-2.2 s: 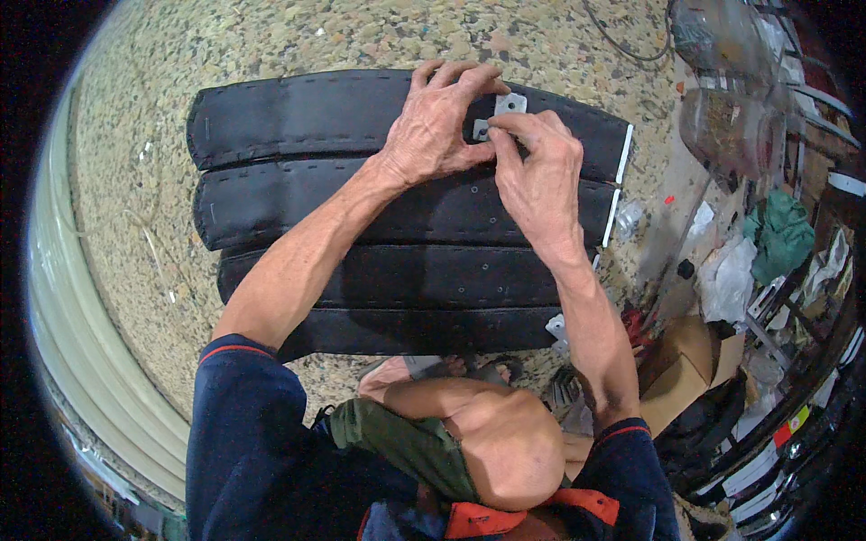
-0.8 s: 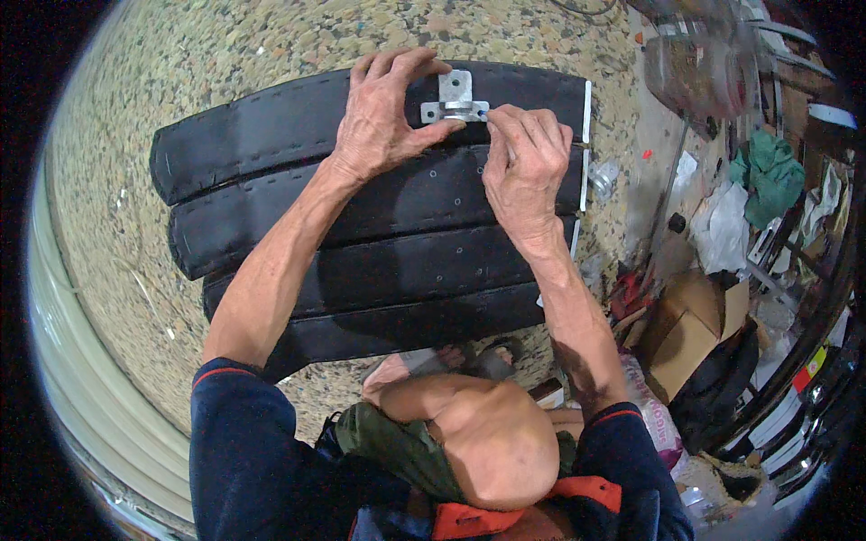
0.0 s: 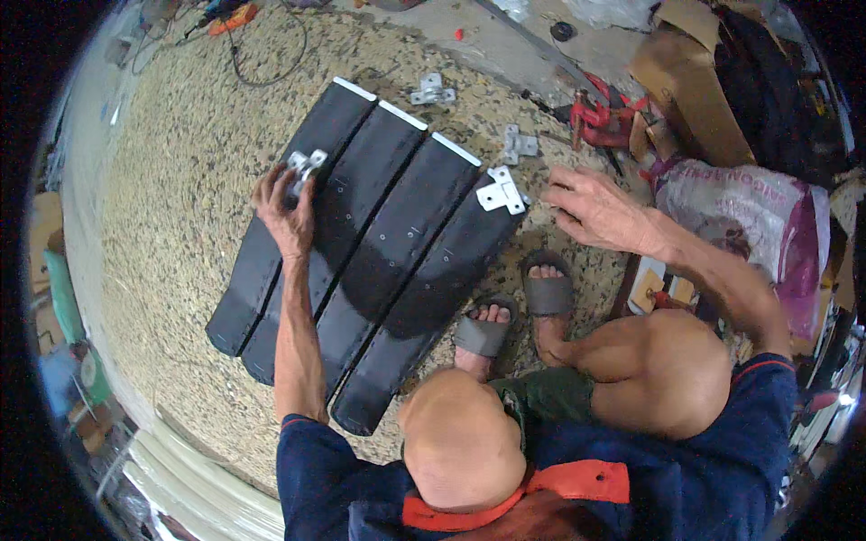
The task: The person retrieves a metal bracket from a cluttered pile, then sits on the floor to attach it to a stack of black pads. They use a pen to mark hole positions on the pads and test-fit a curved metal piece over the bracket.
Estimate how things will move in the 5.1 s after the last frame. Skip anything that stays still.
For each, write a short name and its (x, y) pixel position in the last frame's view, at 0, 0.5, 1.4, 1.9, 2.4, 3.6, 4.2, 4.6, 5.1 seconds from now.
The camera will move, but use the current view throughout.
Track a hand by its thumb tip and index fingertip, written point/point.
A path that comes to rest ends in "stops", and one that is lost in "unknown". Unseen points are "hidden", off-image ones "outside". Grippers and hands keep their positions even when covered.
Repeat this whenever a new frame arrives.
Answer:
T-shaped metal hinge bracket: (306, 166) (492, 108) (518, 144) (518, 144) (518, 144) (518, 144) (518, 144) (518, 144) hidden
T-shaped metal hinge bracket: (501, 192) (501, 192) (510, 175) (526, 169) stops
thin blue-tipped pen: (552, 207) (534, 233) (527, 175) hidden hidden (538, 74) (365, 134) (338, 229) (320, 335)
curved metal angle bracket: hidden hidden hidden hidden hidden (489, 113) (341, 201) (269, 351) (331, 414)
left hand: (307, 179)/(294, 168) (497, 121)/(483, 100) (482, 340)/(481, 322) (481, 347)/(475, 330) (484, 335)/(484, 319) (456, 405)/(443, 392) (444, 361)/(438, 342) (265, 373)/(272, 339) (307, 406)/(328, 391)
right hand: (560, 213)/(549, 198) (531, 236)/(532, 227) (523, 186)/(529, 162) (618, 171)/(622, 165) (617, 169)/(619, 162) (512, 97)/(504, 88) (357, 173)/(350, 162) (285, 373)/(278, 365) (347, 410)/(310, 379)

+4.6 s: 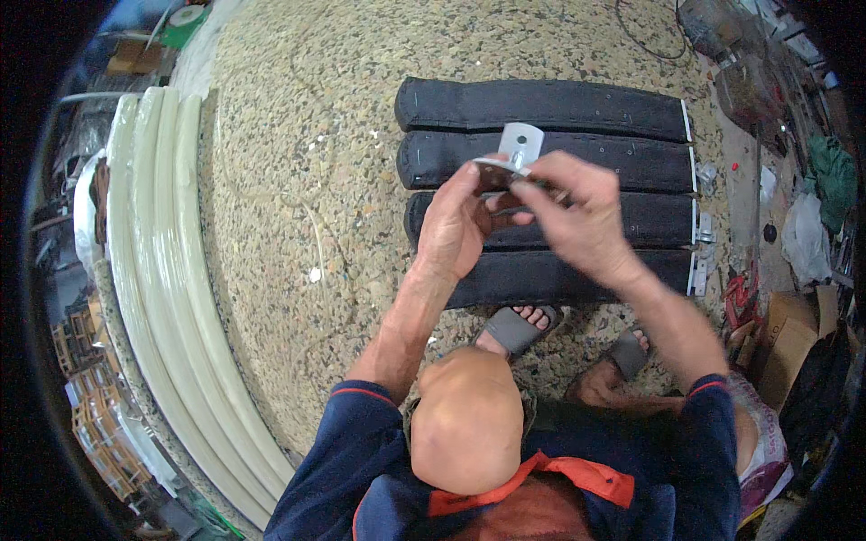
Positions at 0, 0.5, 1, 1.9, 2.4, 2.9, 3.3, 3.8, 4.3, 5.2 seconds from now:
thin blue-tipped pen: (678, 184) (585, 209) (479, 239) hidden hidden hidden hidden hidden hidden hidden
curved metal angle bracket: (511, 161) (456, 261) (427, 209) (433, 123) stops
left hand: (466, 166)/(494, 157) (431, 230)/(452, 242) (372, 147)/(378, 155) (406, 107)/(400, 81) (408, 108)/(401, 81) (409, 110)/(400, 83) (409, 110)/(401, 83) (408, 110)/(401, 83) (417, 107)/(402, 84) (419, 106)/(403, 86)
right hand: (522, 192)/(523, 180) (510, 276)/(495, 219) (486, 228)/(469, 217) (458, 138)/(457, 128) (454, 133)/(453, 125) (453, 131)/(452, 122) stops

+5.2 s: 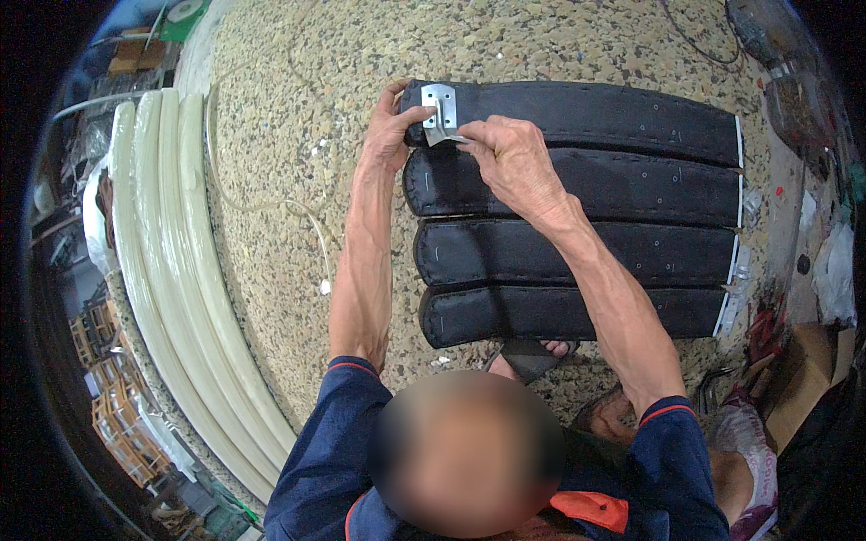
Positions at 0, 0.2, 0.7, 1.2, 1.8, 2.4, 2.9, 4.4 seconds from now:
thin blue-tipped pen: hidden hidden (543, 120) (488, 89) (479, 95) (471, 86) (461, 87) (482, 121)
curved metal angle bracket: (438, 130) (439, 128) (442, 134) (445, 139) (445, 141) (448, 142) stops
left hand: (429, 109)/(411, 83) (436, 109)/(411, 85) (439, 109)/(413, 87) (441, 113)/(415, 89) (439, 113)/(414, 89) (439, 116)/(418, 91) (438, 114)/(418, 91) (445, 117)/(418, 94)
right hand: (466, 143)/(461, 131) (464, 143)/(459, 130) (540, 68)/(528, 87) (472, 95)/(470, 89) (459, 97)/(459, 89) (457, 94)/(454, 88) (445, 96)/(441, 92) (466, 127)/(463, 122)

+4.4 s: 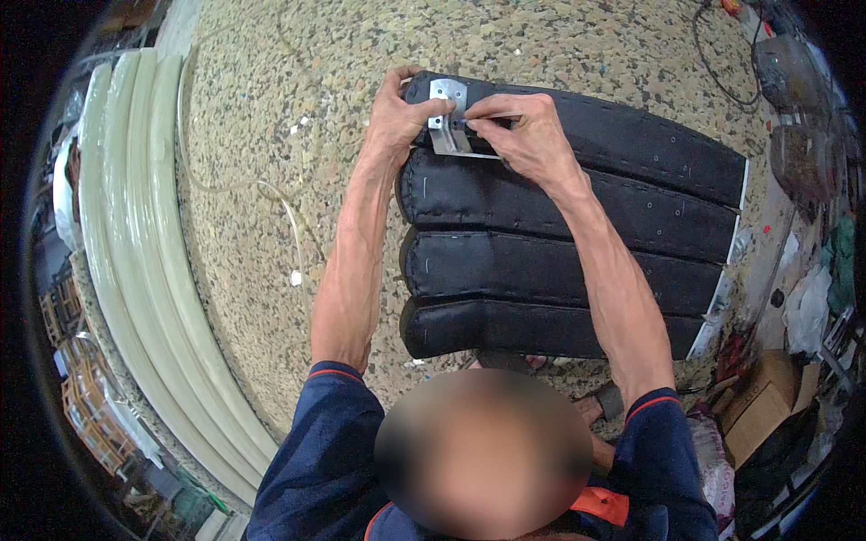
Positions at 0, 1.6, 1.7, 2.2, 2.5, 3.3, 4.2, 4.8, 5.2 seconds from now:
thin blue-tipped pen: (492, 119) (470, 111) (471, 111) (541, 95) (532, 182) (570, 159) (483, 336) (478, 338) (475, 334)
curved metal angle bracket: (451, 137) (451, 138) (451, 138) (448, 127) (444, 119) (485, 151) (448, 283) stops
left hand: (448, 106)/(419, 75) (434, 98)/(418, 74) (433, 99)/(418, 74) (444, 97)/(419, 68) (444, 91)/(418, 65) (364, 122)/(387, 120) (421, 246)/(410, 202) stops
right hand: (474, 124)/(471, 117) (457, 120)/(447, 110) (454, 117)/(446, 107) (520, 91)/(513, 84) (509, 157)/(506, 130) (514, 174)/(529, 167) (446, 318)/(465, 308) stops

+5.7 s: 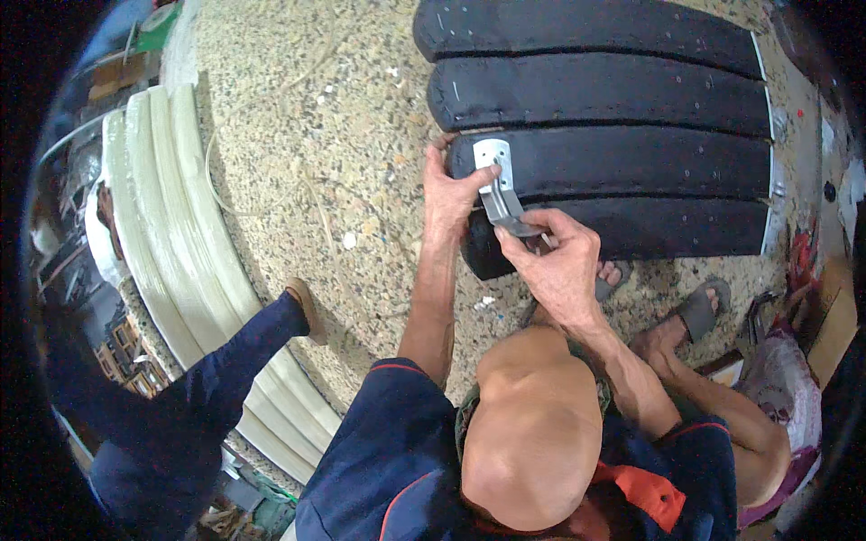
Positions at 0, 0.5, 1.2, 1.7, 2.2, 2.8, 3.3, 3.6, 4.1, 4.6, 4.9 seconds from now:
thin blue-tipped pen: (545, 239) (636, 177) (532, 161) (528, 157) (521, 156) (523, 151) (513, 162) (508, 161) (533, 169) (538, 188) (536, 185)
right hand: (501, 231)/(520, 220) (624, 156)/(609, 158) (521, 162)/(517, 150) (516, 158)/(512, 145) (512, 158)/(508, 149) (511, 152)/(506, 145) (498, 159)/(493, 150) (493, 160)/(489, 151) (525, 171)/(521, 163) (524, 188)/(516, 180) (519, 186)/(513, 177)

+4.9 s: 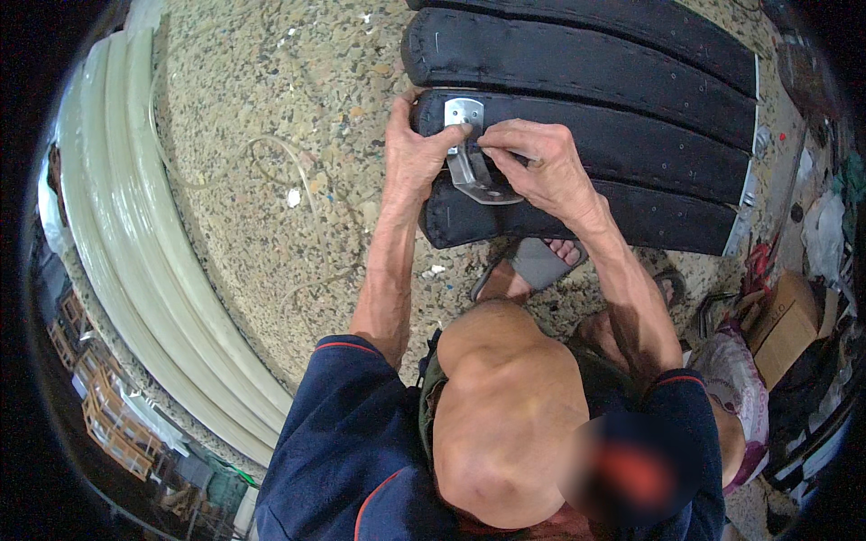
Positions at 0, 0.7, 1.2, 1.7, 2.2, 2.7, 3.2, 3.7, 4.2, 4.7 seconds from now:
thin blue-tipped pen: (509, 153) (498, 149) (500, 145) (525, 109) (552, 71) (581, 33) outside outside stops
curved metal angle bracket: (468, 168) (466, 168) (466, 167) (465, 164) (489, 162) (514, 48) (466, 20) (453, 22) stops
left hand: (465, 127)/(425, 92) (452, 127)/(423, 91) (453, 126)/(423, 92) (463, 128)/(429, 92) (434, 110)/(399, 86) (379, 28)/(405, 30) (421, 49)/(415, 26) (423, 63)/(412, 29) stops
right hand: (491, 152)/(486, 142) (476, 152)/(466, 141) (477, 149)/(472, 141) (523, 203)/(531, 183) (497, 194)/(523, 166) (584, 33)/outside outside outside outside outside

